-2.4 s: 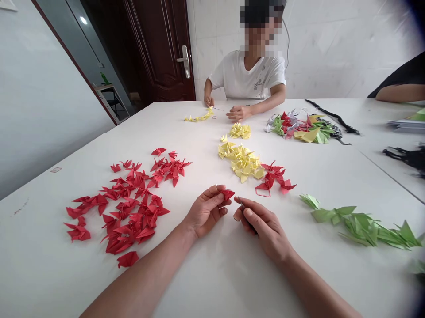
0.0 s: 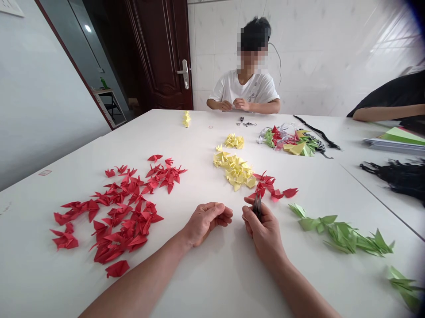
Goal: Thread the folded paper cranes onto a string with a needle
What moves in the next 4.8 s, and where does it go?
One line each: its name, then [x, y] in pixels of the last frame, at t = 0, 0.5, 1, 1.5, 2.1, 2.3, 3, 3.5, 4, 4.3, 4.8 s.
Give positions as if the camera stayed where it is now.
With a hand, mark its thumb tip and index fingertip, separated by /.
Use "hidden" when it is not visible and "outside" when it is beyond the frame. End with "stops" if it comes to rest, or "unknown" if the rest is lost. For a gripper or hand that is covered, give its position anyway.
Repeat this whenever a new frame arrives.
black thread snips: [258, 208] [255, 209] [254, 208] [254, 209] [252, 208] [252, 208] [251, 208] [237, 208] [232, 216] [233, 217] [236, 217]
left hand: [224, 204]/[232, 214] [223, 202]/[231, 216] [223, 202]/[232, 215] [201, 193]/[204, 188] [175, 187]/[178, 185] [177, 186]/[181, 185] [223, 213]/[226, 200] [220, 209]/[224, 205] stops
right hand: [245, 206]/[244, 201] [244, 207]/[242, 201] [242, 208]/[241, 202] [241, 208]/[241, 202] [240, 209]/[240, 203] [240, 209]/[239, 203] [241, 208]/[239, 202] [236, 212]/[233, 206] [231, 217]/[225, 210] stops

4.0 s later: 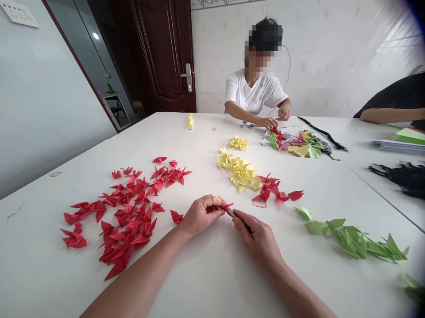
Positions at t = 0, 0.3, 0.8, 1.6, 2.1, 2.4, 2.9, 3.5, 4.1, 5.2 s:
black thread snips: [237, 218] [238, 219] [241, 219] [246, 223] [289, 209] [273, 209] [271, 207] [268, 208] [246, 214] [248, 212]
red paper crane: [225, 208] [226, 209] [226, 209] [229, 221] [277, 198] [263, 195] hidden hidden hidden hidden
red paper crane: [177, 216] [177, 216] [177, 216] [177, 216] [177, 216] [177, 216] [186, 214] [197, 212] [229, 196] [234, 198]
left hand: [225, 210]/[228, 208] [224, 211]/[227, 208] [224, 212]/[227, 209] [226, 217]/[230, 217] [224, 212]/[226, 209] [224, 213]/[227, 210] [198, 217]/[207, 205] [204, 210]/[208, 207] [232, 200]/[232, 186] [236, 202]/[237, 191]
right hand: [236, 219]/[230, 212] [236, 219]/[229, 211] [238, 218]/[231, 211] [234, 219]/[232, 219] [275, 200]/[277, 195] [260, 204]/[257, 200] [259, 203]/[254, 203] [256, 203]/[252, 201] [240, 213]/[235, 203] [242, 212]/[239, 202]

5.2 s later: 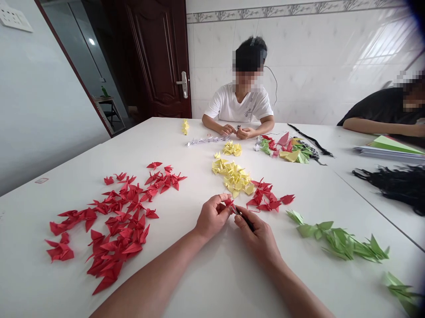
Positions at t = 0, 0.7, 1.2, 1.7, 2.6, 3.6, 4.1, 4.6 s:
black thread snips: [243, 217] [259, 218] [267, 213] [259, 218] [254, 217] stops
red paper crane: [228, 203] [245, 210] [253, 204] [253, 204] hidden hidden hidden hidden
large heap of red paper cranes: [120, 219] [120, 219] [120, 219] [120, 219] [120, 219] [125, 226] [127, 222] [129, 230]
left hand: [231, 207]/[232, 196] [238, 212]/[237, 200] [236, 208]/[241, 212] [241, 214]/[242, 210] [218, 196]/[219, 189] [161, 186]/[163, 180] [130, 163]/[125, 168] [142, 187]/[146, 188]
right hand: [237, 217]/[233, 207] [248, 211]/[246, 210] [250, 208]/[258, 195] [246, 219]/[255, 193] [241, 219]/[242, 200] [238, 217]/[237, 214] stops

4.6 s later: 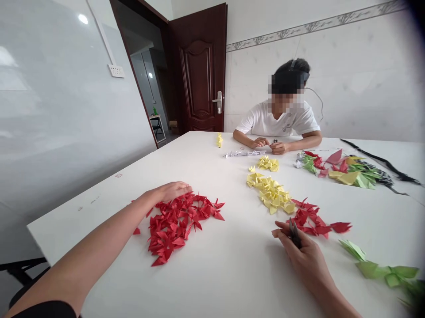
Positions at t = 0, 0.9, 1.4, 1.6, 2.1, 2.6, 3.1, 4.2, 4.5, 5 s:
black thread snips: [294, 234] [292, 234] [291, 234] [291, 233] [290, 233] [279, 236] [274, 240] [279, 240] [322, 228] [317, 231]
red paper crane: hidden hidden hidden hidden [268, 245] [258, 223] [258, 227] [264, 241] [293, 228] [293, 228]
left hand: [190, 187]/[190, 189] [169, 207]/[173, 198] [212, 213]/[215, 221] [215, 211]/[219, 214] [267, 236]/[272, 234] [259, 226]/[258, 211] [258, 227]/[260, 221] [267, 235]/[268, 220] [262, 232]/[266, 224] [222, 213]/[225, 203]
right hand: [277, 233]/[275, 227] [277, 236]/[274, 228] [279, 234]/[273, 227] [279, 233]/[273, 227] [278, 231]/[273, 225] [271, 234]/[267, 228] [268, 236]/[261, 232] [270, 237]/[269, 241] [311, 223]/[309, 221] [303, 226]/[300, 220]

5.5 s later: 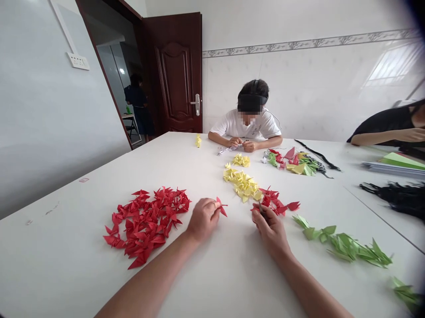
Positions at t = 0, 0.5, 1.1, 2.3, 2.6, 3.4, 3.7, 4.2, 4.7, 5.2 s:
black thread snips: [263, 212] [244, 224] [242, 222] [245, 223] [249, 224] [279, 215] [282, 210] [270, 213] [265, 214] [264, 211]
red paper crane: [220, 208] [228, 211] [231, 214] [227, 214] [232, 219] [258, 212] [258, 212] hidden hidden hidden
left hand: [216, 208]/[221, 206] [227, 214]/[231, 210] [228, 217]/[234, 214] [227, 215]/[229, 211] [232, 221]/[235, 221] [234, 223]/[236, 221] [232, 216]/[235, 224] [233, 216]/[235, 224] [225, 211]/[229, 222] [189, 203]/[198, 193]
right hand: [254, 211]/[252, 206] [239, 222]/[233, 220] [240, 221]/[233, 219] [240, 224]/[236, 220] [240, 224]/[238, 213] [268, 207]/[268, 213] [272, 206]/[273, 205] [257, 210]/[259, 199] [253, 214]/[254, 205] [253, 212]/[253, 206]

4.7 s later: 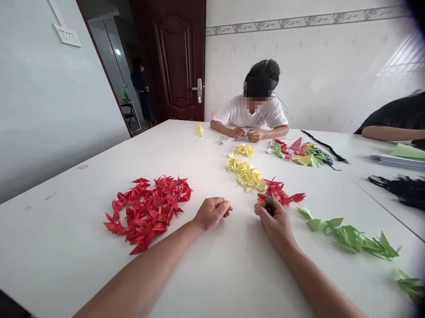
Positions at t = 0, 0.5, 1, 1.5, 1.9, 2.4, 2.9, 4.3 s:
black thread snips: [270, 205] [268, 202] [264, 202] [253, 204] [248, 210] [245, 211] [246, 215] [247, 215]
left hand: [228, 201]/[232, 211] [190, 193]/[200, 182] [237, 221]/[253, 213] [231, 212]/[237, 199] [234, 211]/[233, 197] [233, 205]/[234, 201] [235, 210]/[236, 206] [235, 210]/[236, 206]
right hand: [257, 204]/[258, 196] [257, 202]/[257, 197] [255, 204]/[253, 200] [251, 206]/[244, 206] [246, 210]/[241, 214] [245, 212]/[241, 220] stops

